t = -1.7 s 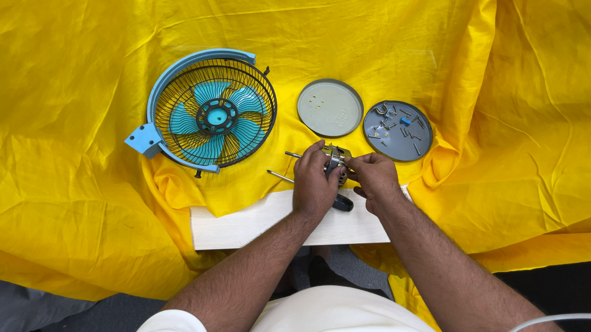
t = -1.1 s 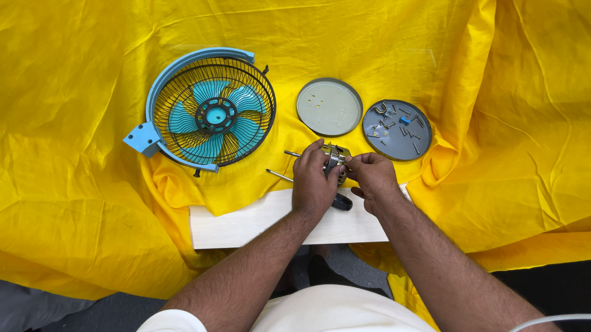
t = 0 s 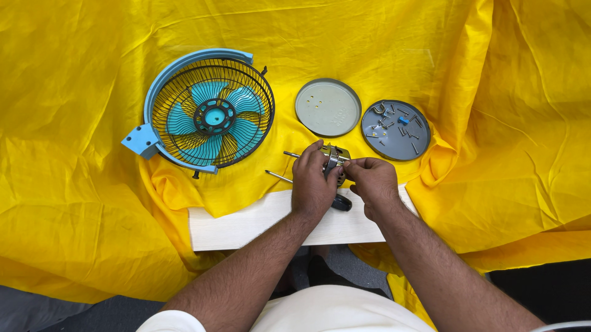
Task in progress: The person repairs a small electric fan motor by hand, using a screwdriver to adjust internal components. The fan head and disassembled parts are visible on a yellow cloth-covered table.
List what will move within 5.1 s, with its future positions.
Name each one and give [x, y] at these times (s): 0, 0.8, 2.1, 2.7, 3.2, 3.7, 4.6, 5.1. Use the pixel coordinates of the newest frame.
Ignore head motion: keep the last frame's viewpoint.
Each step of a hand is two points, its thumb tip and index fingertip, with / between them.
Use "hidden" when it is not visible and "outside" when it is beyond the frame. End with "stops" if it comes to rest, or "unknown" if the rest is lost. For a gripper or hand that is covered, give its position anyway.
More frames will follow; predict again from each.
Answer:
long metal bolt: [344, 160] [345, 160] [344, 160] [344, 160] [343, 159] [342, 159] [334, 161] [332, 163]

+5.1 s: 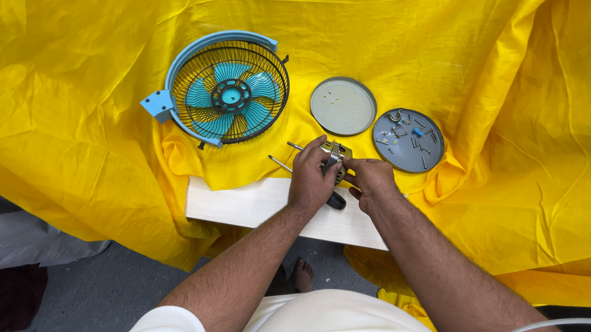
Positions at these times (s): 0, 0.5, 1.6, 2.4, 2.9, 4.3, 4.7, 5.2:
right hand: [346, 160]/[347, 165] [346, 159]/[347, 165] [343, 164]/[347, 165] [344, 164]/[343, 165] [344, 163]/[344, 164] [349, 152]/[350, 162] [343, 162]/[351, 143] [347, 160]/[348, 149]

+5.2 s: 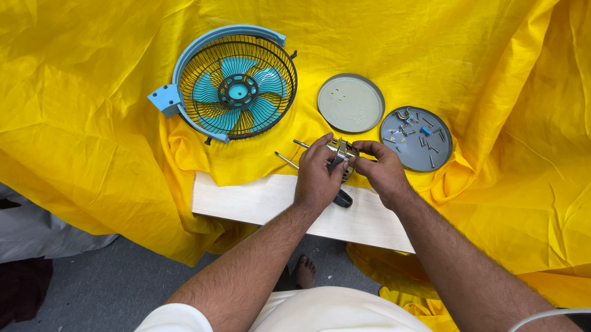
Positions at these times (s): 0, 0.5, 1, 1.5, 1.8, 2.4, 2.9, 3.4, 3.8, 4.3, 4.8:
right hand: [355, 160]/[357, 149] [360, 144]/[354, 148] [363, 144]/[355, 149] [353, 155]/[357, 150] [353, 154]/[356, 150] [358, 148]/[353, 146] [356, 151]/[353, 148] [353, 154]/[354, 149] [350, 154]/[355, 150] [350, 157]/[355, 148] [340, 160]/[354, 145]

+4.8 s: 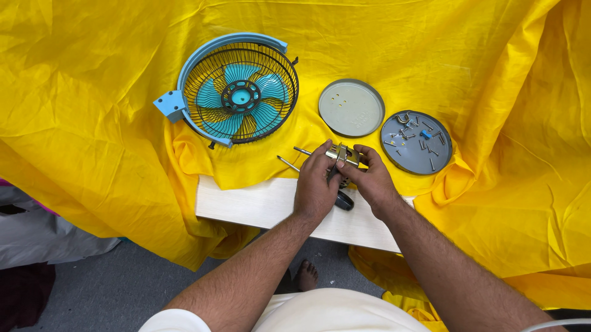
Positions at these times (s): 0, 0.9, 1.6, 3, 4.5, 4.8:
metal fan motor with shaft: [341, 160] [340, 159] [346, 161] [354, 168] stops
left hand: [339, 174]/[334, 164] [334, 178]/[325, 169] [341, 169]/[329, 165] [343, 141]/[339, 143] [337, 148]/[333, 148] [344, 150]/[337, 151]
right hand: [340, 164]/[355, 150] [336, 173]/[352, 153] [428, 160]/[434, 154] [357, 146]/[360, 141] [363, 150]/[358, 155] [362, 151]/[358, 155]

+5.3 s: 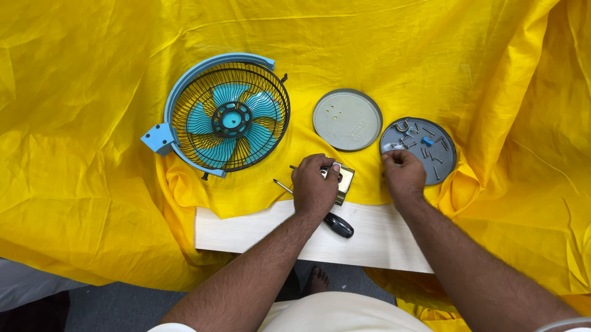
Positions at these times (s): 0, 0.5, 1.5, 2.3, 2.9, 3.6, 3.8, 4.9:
left hand: [335, 168]/[331, 164] [338, 169]/[331, 165] [337, 161]/[333, 166] [363, 162]/[363, 155] [366, 163]/[359, 161] stops
right hand: [385, 158]/[385, 158] [418, 158]/[423, 155] [406, 142]/[413, 141] [367, 156]/[364, 157] [374, 161]/[374, 154] [377, 159]/[374, 159] [379, 155]/[373, 157] [375, 161]/[373, 159]

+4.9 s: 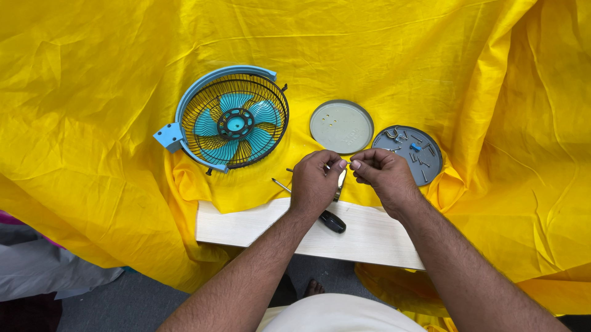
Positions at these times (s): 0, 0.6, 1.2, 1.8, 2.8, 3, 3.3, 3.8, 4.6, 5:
metal fan motor with shaft: [339, 184] [339, 184] [339, 184] [339, 184] [339, 184] [339, 184] [339, 184] [328, 182] stops
long metal bolt: [348, 163] [345, 163] [339, 162] [332, 161] [334, 162] [334, 162] [338, 161] [340, 172] stops
left hand: [344, 163]/[340, 164] [341, 162]/[338, 164] [328, 162]/[326, 165] [330, 160]/[328, 162] [331, 160]/[329, 162] [329, 160]/[327, 162] [332, 164]/[331, 164] [333, 180]/[320, 169] [331, 183]/[318, 170] [330, 184]/[318, 169]
right hand: [357, 163]/[355, 161] [355, 161]/[353, 161] [389, 174]/[395, 176] [344, 162]/[342, 160] [340, 159]/[336, 164] [339, 159]/[336, 165] [341, 161]/[342, 163] [347, 171]/[348, 173] [339, 172]/[343, 174] [341, 173]/[347, 178]

